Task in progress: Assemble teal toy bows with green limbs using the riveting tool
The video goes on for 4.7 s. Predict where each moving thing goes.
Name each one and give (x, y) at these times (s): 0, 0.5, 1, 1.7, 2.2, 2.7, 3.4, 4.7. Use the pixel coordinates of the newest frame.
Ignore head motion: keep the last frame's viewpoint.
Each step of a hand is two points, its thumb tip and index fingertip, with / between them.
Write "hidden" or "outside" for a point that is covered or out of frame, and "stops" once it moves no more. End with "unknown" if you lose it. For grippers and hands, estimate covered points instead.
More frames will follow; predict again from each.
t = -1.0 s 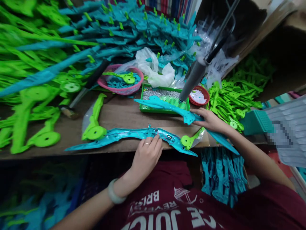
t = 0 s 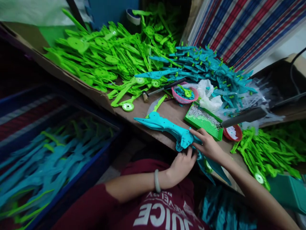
teal bow cover shell: (185, 139) (185, 137) (213, 137) (201, 145) (194, 145) (186, 137) (183, 139) (188, 141)
teal bow base shell with wiring: (180, 146) (180, 146) (171, 144) (171, 144) (171, 144) (171, 144) hidden hidden
left hand: (190, 157)/(194, 150) (189, 157)/(195, 150) (164, 130)/(180, 133) (158, 146)/(165, 140) (152, 132)/(153, 130) (130, 124)/(127, 120) (184, 169)/(189, 168) (180, 147)/(190, 142)
right hand: (192, 142)/(187, 129) (194, 142)/(188, 129) (215, 143)/(216, 130) (211, 146)/(207, 133) (205, 147)/(198, 133) (193, 141)/(188, 128) (191, 143)/(187, 131) (251, 132)/(250, 133)

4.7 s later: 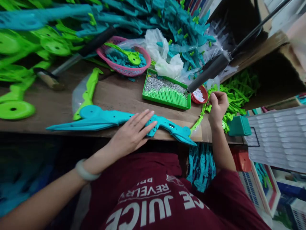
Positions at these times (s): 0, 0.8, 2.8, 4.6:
grey hanging riveting tool: (209, 72) (182, 52) (171, 52) (208, 93)
left hand: (146, 136)/(156, 126) (153, 133)/(164, 126) (154, 136)/(160, 129) (152, 136)/(158, 129)
right hand: (213, 94)/(212, 95) (173, 70)/(175, 69) (149, 87)/(150, 79) (171, 115)/(169, 101)

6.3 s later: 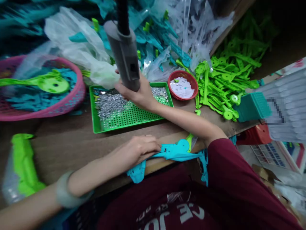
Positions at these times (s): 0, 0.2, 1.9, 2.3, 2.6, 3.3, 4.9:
teal bow cover shell: (137, 169) (143, 169) (145, 164) (127, 164) (129, 181) (139, 163) (145, 164)
grey hanging riveting tool: (126, 56) (112, 52) (214, 155) (237, 153) (238, 122) (168, 59) hidden
left hand: (160, 151)/(162, 154) (160, 151)/(164, 153) (166, 170)/(172, 161) (153, 165)/(156, 152) (136, 146)/(144, 150) (163, 184)/(167, 169) (170, 165)/(175, 154)
right hand: (105, 85)/(114, 74) (108, 79)/(112, 74) (147, 172)/(143, 145) (153, 195)/(141, 162) (138, 183)/(124, 139) (123, 75)/(132, 64) unknown

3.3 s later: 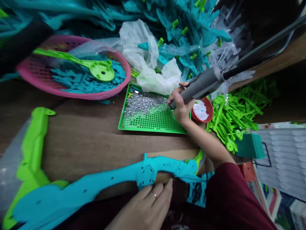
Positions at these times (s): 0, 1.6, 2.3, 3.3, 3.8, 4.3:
grey hanging riveting tool: (198, 86) hidden (196, 82) hidden hidden (211, 108)
left hand: (168, 205)/(173, 189) (175, 184)/(182, 173) (183, 180)/(186, 170) (178, 184)/(185, 182) unknown

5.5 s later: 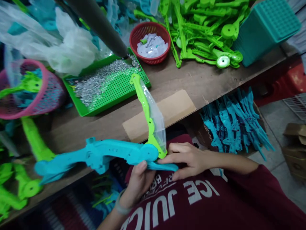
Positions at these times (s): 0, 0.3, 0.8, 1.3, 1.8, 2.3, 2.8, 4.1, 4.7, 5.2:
teal bow cover shell: (96, 155) (104, 156) (92, 156) (86, 157) (84, 159) (87, 157) (97, 154) outside outside (30, 166)
green limb with clear blade: (150, 116) (158, 123) (167, 122) (157, 120) (158, 120) (160, 120) (160, 122) (146, 115) (114, 106) (106, 70)
green limb with clear blade: (34, 139) (43, 140) (29, 145) (18, 151) (17, 150) (30, 145) (44, 142) outside outside (3, 151)
left hand: (148, 159)/(156, 147) (157, 156)/(159, 154) (154, 149)/(158, 146) (146, 149)/(155, 146) (147, 153)/(158, 148) (162, 156)/(167, 152) (153, 175)/(159, 170) (145, 160)/(164, 161) (146, 186)/(172, 177) (155, 190)/(167, 172)
right hand: (172, 181)/(161, 165) (170, 134)/(155, 131) (160, 141)/(166, 132) (156, 145)/(163, 128) (157, 142)/(160, 129) (152, 136)/(156, 132) (158, 150)/(151, 139) (150, 139)/(138, 127) (141, 152)/(130, 127) (139, 114)/(138, 107)

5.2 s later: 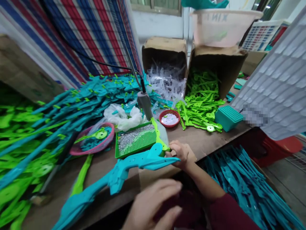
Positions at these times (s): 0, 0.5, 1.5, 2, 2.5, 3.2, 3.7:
teal bow cover shell: (118, 176) (129, 177) (140, 176) (134, 184) (136, 179) (137, 186) (131, 196)
green limb with clear blade: (159, 135) (162, 139) (167, 143) (169, 145) (167, 143) (167, 148) (160, 145)
green limb with clear blade: (81, 176) (104, 159) (116, 161) (100, 170) (108, 164) (91, 176) (36, 212)
grey hanging riveting tool: (145, 106) (145, 106) (145, 106) (145, 106) (145, 106) (145, 106) (156, 110)
left hand: (174, 199)/(181, 187) (164, 163)/(165, 137) (172, 148)/(170, 141) (175, 165)/(175, 149) (173, 157)/(169, 153) (175, 160)/(176, 156) (170, 161)/(171, 161)
right hand: (166, 154)/(166, 150) (166, 159)/(170, 155) (174, 160)/(175, 161) (178, 166)/(181, 166) (174, 169)/(178, 163) (157, 129)/(158, 115) (152, 107)/(151, 112)

